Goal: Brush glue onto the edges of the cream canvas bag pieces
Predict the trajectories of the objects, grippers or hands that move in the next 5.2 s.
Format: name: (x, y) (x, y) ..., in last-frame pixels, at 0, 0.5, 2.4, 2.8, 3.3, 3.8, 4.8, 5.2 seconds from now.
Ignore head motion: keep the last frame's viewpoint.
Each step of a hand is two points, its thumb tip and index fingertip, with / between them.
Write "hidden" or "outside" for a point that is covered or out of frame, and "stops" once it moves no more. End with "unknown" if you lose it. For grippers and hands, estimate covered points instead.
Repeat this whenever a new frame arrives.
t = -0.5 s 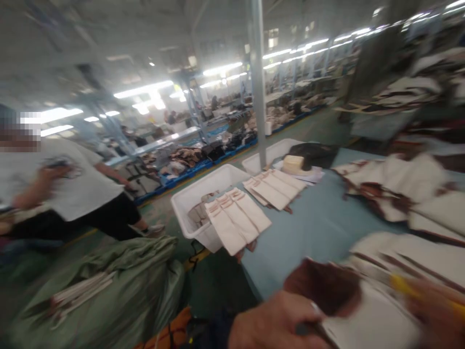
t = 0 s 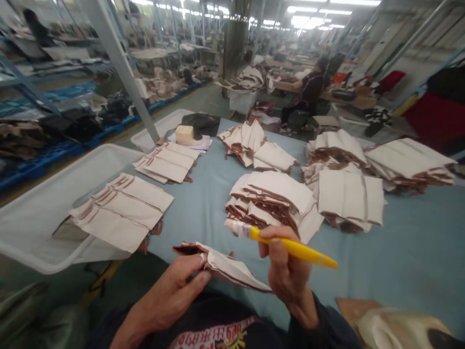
yellow-handled glue brush: (280, 242) (285, 303) (302, 284) (287, 301) (294, 322) (268, 291) (255, 345) (288, 327)
cream canvas bag piece with brown trim: (227, 269) (243, 254) (247, 272) (241, 275) (244, 263) (239, 246) (219, 234) (217, 226)
left hand: (215, 272)/(222, 284) (223, 276)/(222, 291) (238, 256)/(243, 257) (235, 257)/(240, 255) (233, 252)/(239, 247) (224, 254)/(222, 271) (202, 256)/(207, 276) (198, 255)/(205, 271)
right hand: (268, 237)/(256, 235) (276, 307)/(255, 303) (286, 272)/(269, 269) (266, 295)/(257, 287) (274, 304)/(258, 297) (263, 284)/(244, 281) (247, 329)/(230, 322) (261, 311)/(237, 306)

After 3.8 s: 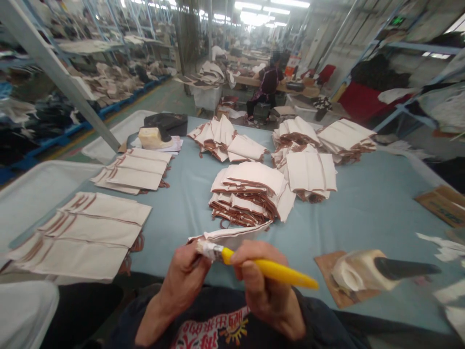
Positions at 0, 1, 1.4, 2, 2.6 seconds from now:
yellow-handled glue brush: (256, 266) (251, 315) (276, 289) (265, 257) (240, 240)
cream canvas bag piece with brown trim: (227, 238) (205, 232) (201, 224) stops
left hand: (213, 249)/(214, 266) (192, 257)/(200, 275) (187, 257)/(197, 271) (186, 252)/(194, 267) (185, 248)/(193, 264)
right hand: (251, 261)/(234, 265) (242, 304)/(227, 306) (252, 284)/(231, 289) (250, 248)/(235, 257) (252, 226)/(236, 242)

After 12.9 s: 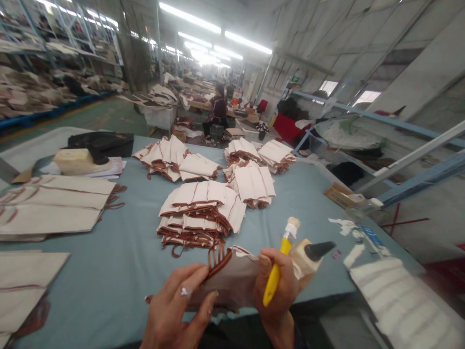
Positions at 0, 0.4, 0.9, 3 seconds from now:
yellow-handled glue brush: (281, 262) (282, 261) (259, 264) (274, 279)
left hand: (206, 289)/(210, 272) (212, 271)/(219, 270) (208, 290)/(208, 302) (222, 296)/(231, 308)
right hand: (263, 257)/(260, 255) (268, 256)/(264, 256) (245, 265)/(241, 263) (270, 303)/(254, 279)

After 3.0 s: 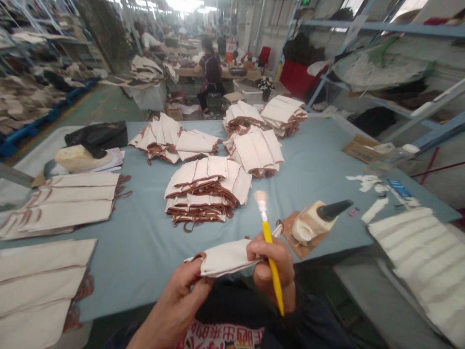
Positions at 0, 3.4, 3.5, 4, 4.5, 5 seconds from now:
yellow-handled glue brush: (270, 250) (339, 257) (335, 241) (232, 245) (235, 237) (239, 250)
cream canvas bag piece with brown trim: (229, 257) (220, 230) (212, 230) (187, 237) (178, 236) (186, 231)
left hand: (218, 269)/(231, 277) (204, 244)/(208, 260) (198, 246)/(200, 265) (174, 264)/(187, 274) (169, 264)/(180, 275) (180, 259)/(192, 270)
right hand: (265, 275)/(250, 251) (339, 246)/(338, 253) (333, 233)/(333, 243) (237, 229)/(226, 250) (233, 221)/(226, 243) (232, 238)/(223, 258)

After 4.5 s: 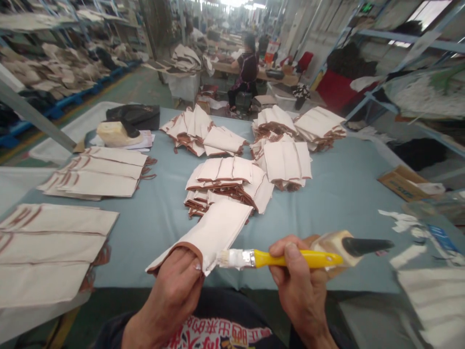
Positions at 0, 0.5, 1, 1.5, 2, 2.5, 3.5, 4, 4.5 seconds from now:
yellow-handled glue brush: (280, 259) (282, 275) (279, 287) (315, 289) outside outside (291, 293) (278, 228) outside
cream canvas bag piece with brown trim: (207, 236) (214, 232) (223, 239) (242, 291) (243, 316) (236, 319) (236, 331) (234, 288) (217, 288)
left hand: (195, 263)/(206, 278) (206, 260)/(217, 275) (213, 266)/(220, 285) (234, 274)/(232, 267) (231, 303)/(234, 283) (230, 312)/(231, 290) (237, 328)/(240, 299) (223, 319)/(238, 318) (216, 307)/(231, 307)
right hand: (282, 242)/(265, 261) (278, 260)/(260, 276) (283, 260)/(262, 277) (314, 280)/(288, 286) outside/(298, 342) outside (280, 292)/(267, 283) (276, 223)/(263, 221) outside/(286, 346)

